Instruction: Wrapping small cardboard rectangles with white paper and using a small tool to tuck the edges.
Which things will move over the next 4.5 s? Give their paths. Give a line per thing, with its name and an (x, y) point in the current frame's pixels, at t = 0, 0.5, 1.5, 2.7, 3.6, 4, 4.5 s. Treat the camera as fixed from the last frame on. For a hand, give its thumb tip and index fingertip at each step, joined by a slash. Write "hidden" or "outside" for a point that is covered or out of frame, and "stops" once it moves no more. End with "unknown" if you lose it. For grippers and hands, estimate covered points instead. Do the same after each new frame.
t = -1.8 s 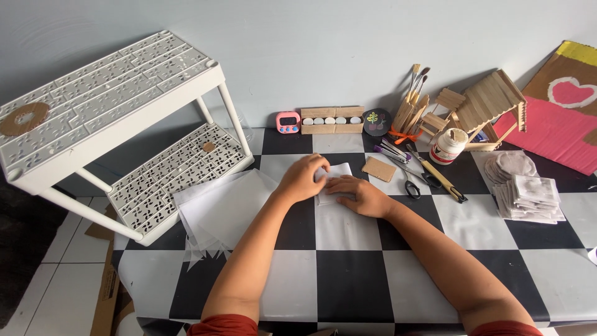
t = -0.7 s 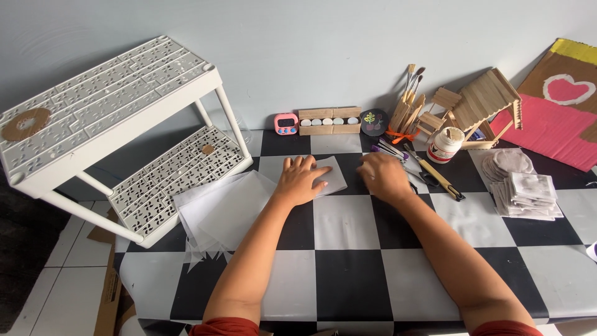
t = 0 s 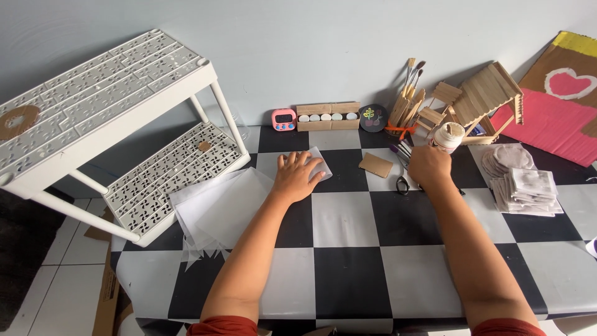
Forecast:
yellow utility knife: (434, 169) (429, 162) (361, 179) (351, 187) (336, 185) (330, 184) (328, 178)
left hand: (320, 173)/(320, 162) (320, 176)/(317, 160) (317, 175)/(314, 156) (323, 170)/(311, 152) (322, 172)/(312, 151) (321, 174)/(315, 159) (323, 170)/(315, 159)
right hand: (418, 163)/(418, 164) (439, 164)/(439, 166) (375, 184)/(366, 171) (363, 195)/(354, 179) (343, 191)/(339, 181) (342, 189)/(333, 176) (340, 189)/(330, 174)

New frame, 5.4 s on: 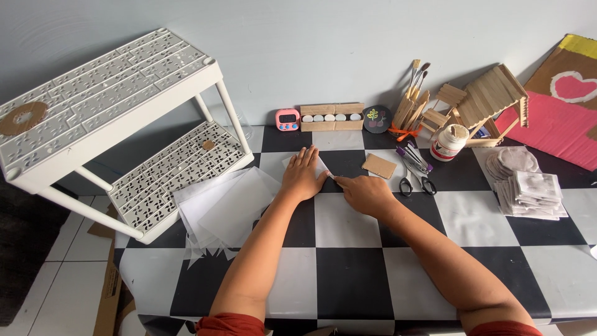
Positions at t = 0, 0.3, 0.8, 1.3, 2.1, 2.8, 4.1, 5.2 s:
yellow utility knife: (337, 180) (337, 180) (336, 178) (336, 177) (338, 183) (336, 178) (339, 177) (337, 167)

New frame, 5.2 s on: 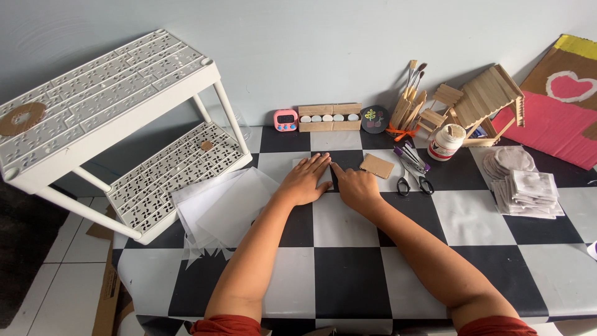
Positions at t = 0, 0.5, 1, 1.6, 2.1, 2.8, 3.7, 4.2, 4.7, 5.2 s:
white paper piece: (322, 175) (323, 177) (324, 177) (323, 176) (316, 177) (308, 175) (262, 167) (328, 162) (339, 165) (337, 164)
translucent white paper piece: hidden hidden hidden hidden hidden (311, 195) (260, 190) (246, 182) stops
yellow utility knife: (335, 167) (337, 169) (339, 172) (350, 162) (406, 144) (438, 181) (430, 170) stops
small cardboard rectangle: (377, 166) (377, 166) (377, 166) (377, 166) (377, 166) (377, 166) (368, 164) (358, 165) (346, 165) (344, 166)
left hand: (333, 184)/(330, 161) (333, 183)/(333, 160) (334, 186)/(334, 161) (335, 188)/(333, 162) (311, 173)/(310, 157) (299, 170)/(301, 158) (257, 150)/(261, 147) (312, 150)/(313, 150) (325, 155)/(333, 153) (339, 169)/(336, 153)
right hand: (347, 181)/(335, 167) (349, 184)/(338, 168) (349, 188)/(342, 172) (360, 179)/(352, 162) (413, 161)/(408, 143) (412, 157)/(411, 149) (373, 167)/(370, 155) (366, 169)/(371, 153) (342, 176)/(349, 161) (338, 181)/(342, 164)

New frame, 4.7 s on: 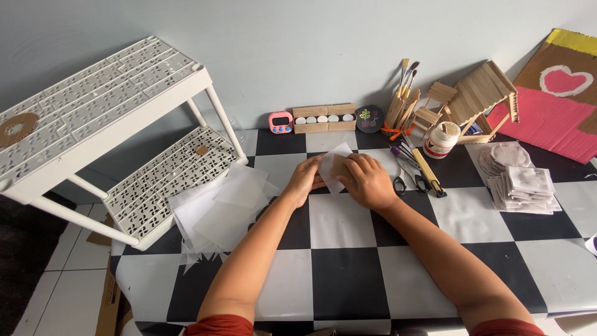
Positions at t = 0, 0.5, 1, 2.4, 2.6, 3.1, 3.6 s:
left hand: (320, 156)/(328, 154) (334, 170)/(331, 154) (330, 165)/(325, 155) (335, 174)/(333, 165) (337, 171)/(334, 169) stops
right hand: (338, 177)/(344, 162) (333, 182)/(337, 165) (344, 171)/(349, 160) (342, 164)/(341, 166) (341, 164)/(342, 169) (341, 168)/(344, 168) (352, 161)/(352, 164)

